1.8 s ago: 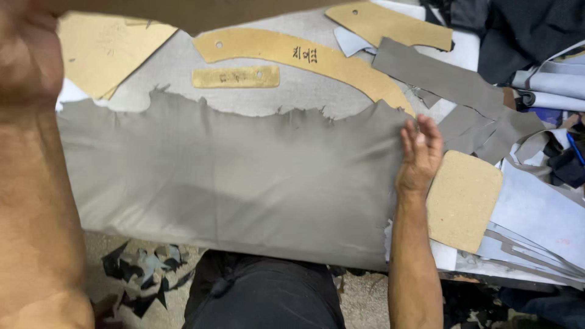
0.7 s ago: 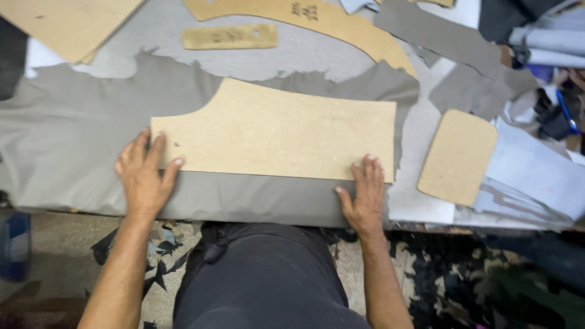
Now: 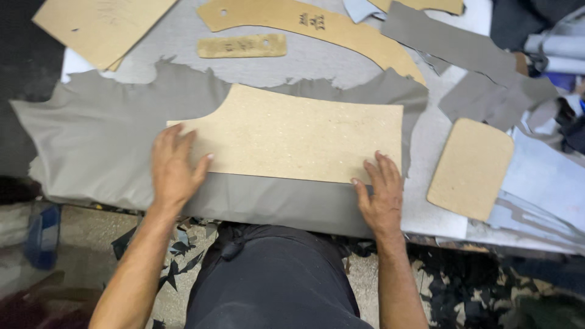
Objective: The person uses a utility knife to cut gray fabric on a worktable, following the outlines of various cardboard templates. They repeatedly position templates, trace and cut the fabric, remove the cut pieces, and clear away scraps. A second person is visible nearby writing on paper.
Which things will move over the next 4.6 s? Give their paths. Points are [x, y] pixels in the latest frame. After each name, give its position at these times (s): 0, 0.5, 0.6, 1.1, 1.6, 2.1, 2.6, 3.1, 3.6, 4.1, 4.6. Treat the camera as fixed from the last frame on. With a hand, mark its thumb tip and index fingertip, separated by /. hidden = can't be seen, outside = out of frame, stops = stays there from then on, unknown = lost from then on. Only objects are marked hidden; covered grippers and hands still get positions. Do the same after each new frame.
large cardboard template with a curved notch: [291, 139] [284, 161] [284, 155] [292, 142] [293, 142] [289, 139] stops
large gray fabric sheet: [197, 102] [187, 110] [189, 106] stops
left hand: [213, 157]/[195, 132] [285, 175]/[267, 128] [286, 173]/[268, 127] [291, 159]/[272, 114] [292, 156]/[273, 108] [287, 157]/[267, 110] [282, 154]/[261, 106] [290, 152]/[260, 101] [296, 151]/[265, 100] [295, 143]/[266, 98] [290, 147]/[262, 100]
right hand: [352, 180]/[365, 161] [416, 101]/[434, 96] [416, 103]/[429, 101] [373, 139]/[390, 119] [333, 162]/[360, 135] [326, 160]/[356, 132] [319, 159]/[348, 132] [324, 160]/[356, 131] [333, 158]/[365, 130] [336, 154]/[367, 125] [329, 157]/[359, 125]

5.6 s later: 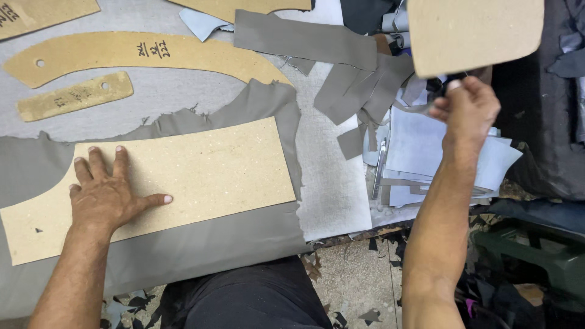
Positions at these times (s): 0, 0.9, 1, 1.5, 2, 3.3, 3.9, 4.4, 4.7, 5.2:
rounded rectangular cardboard template: [473, 27] hidden hidden hidden outside stops
metal utility knife: [378, 168] [191, 136] [130, 137] [145, 140] [289, 119] [332, 163] [250, 73] [44, 184] [26, 199] [109, 153]
ragged gray fabric scrap strip: hidden hidden hidden hidden [249, 112] [249, 112] [215, 93] [36, 131] stops
left hand: [173, 200]/[124, 150] [185, 191]/[120, 146] [186, 191]/[124, 146] [182, 197]/[119, 151] [175, 199]/[112, 158] [290, 194]/[273, 135] [272, 194]/[257, 147] [134, 215]/[63, 198] stops
right hand: [447, 97]/[445, 93] [224, 144]/[208, 132] [172, 138]/[149, 130] [183, 146]/[158, 134] [314, 124]/[292, 115] [327, 171]/[335, 154] [272, 85]/[264, 63] [92, 171]/[69, 173] [67, 185]/[46, 185] [145, 130]/[123, 141]

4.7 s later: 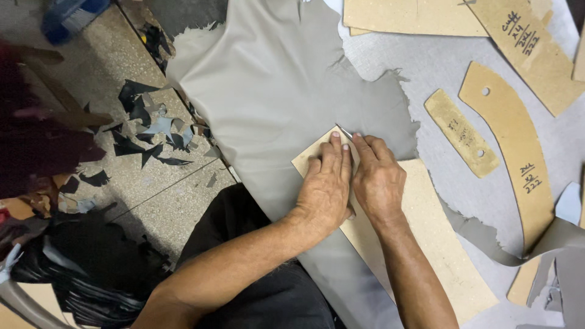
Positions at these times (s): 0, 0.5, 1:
metal utility knife: [347, 134] [399, 165] [435, 138]
left hand: [349, 209]/[342, 146] [348, 213]/[340, 146] [348, 205]/[356, 160]
right hand: [364, 152]/[356, 133] [428, 179]/[409, 162] [451, 156]/[434, 142]

